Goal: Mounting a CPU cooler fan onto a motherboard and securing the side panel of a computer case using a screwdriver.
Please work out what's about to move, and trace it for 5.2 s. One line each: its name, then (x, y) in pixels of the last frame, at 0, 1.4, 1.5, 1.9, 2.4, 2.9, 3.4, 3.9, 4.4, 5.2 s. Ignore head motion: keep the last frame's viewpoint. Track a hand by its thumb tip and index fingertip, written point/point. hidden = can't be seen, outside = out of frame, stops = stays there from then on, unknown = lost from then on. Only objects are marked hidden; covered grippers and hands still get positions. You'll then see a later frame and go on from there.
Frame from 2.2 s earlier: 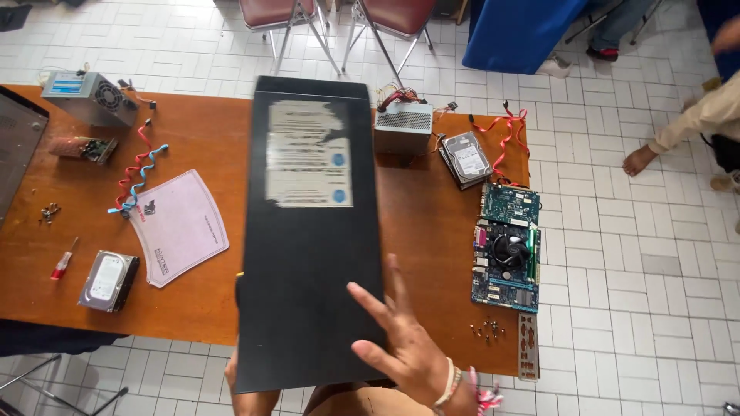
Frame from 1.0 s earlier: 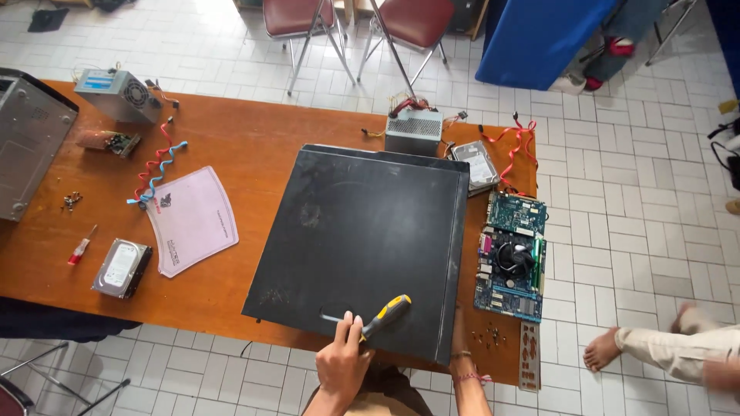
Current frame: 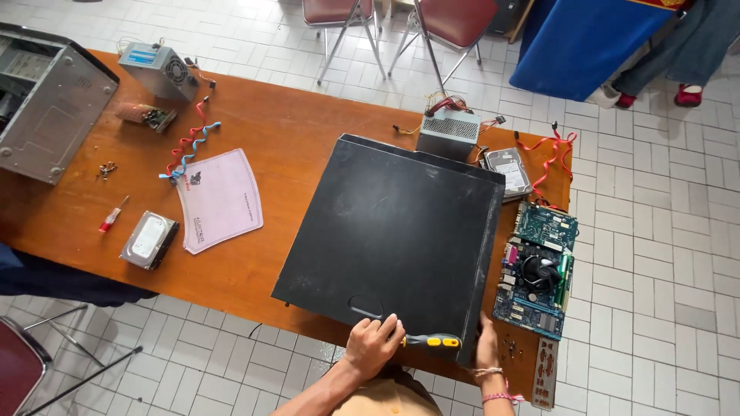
yellow and black screwdriver: (419, 340) (312, 356) (302, 365) (273, 350) (278, 359) (274, 356) (275, 355) (279, 366) (275, 353) (277, 358)
left hand: (389, 323)/(398, 325) (295, 346)/(258, 323) (288, 344)/(250, 322) (283, 361)/(282, 344) (282, 365)/(279, 347) (276, 359)/(270, 343) (278, 354)/(268, 343) (277, 358)/(292, 362) (286, 360)/(265, 355) (274, 360)/(288, 370)
right hand: (488, 314)/(473, 312) (322, 368)/(326, 365) (313, 371)/(318, 369) (320, 347)/(316, 335) (405, 275)/(416, 254) stops

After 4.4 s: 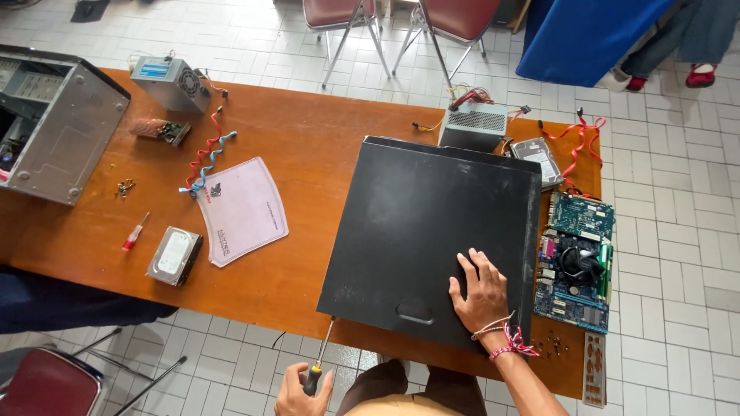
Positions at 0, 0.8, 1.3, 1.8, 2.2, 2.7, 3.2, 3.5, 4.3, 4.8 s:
left hand: (329, 374)/(307, 370) (319, 375)/(333, 385) (324, 383)/(311, 387) (314, 376)/(335, 386) (326, 380)/(317, 386) (320, 380)/(327, 384) (327, 378)/(318, 386) (323, 381)/(313, 382) (330, 377)/(323, 383) (322, 377)/(325, 380)

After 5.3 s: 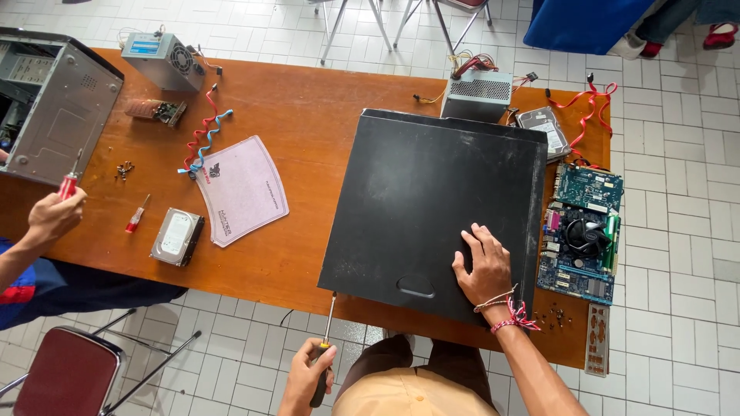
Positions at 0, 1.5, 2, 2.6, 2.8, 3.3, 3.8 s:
left hand: (334, 347)/(331, 352) (335, 347)/(324, 353) (317, 343)/(335, 351) (333, 347)/(322, 356) (326, 347)/(326, 354) (325, 344)/(332, 357) (331, 345)/(321, 353)
right hand: (459, 253)/(464, 234) (459, 254)/(463, 234) (459, 254)/(463, 234) (460, 254)/(464, 234) (461, 254)/(464, 235) (461, 255)/(464, 236) (413, 280)/(402, 279)

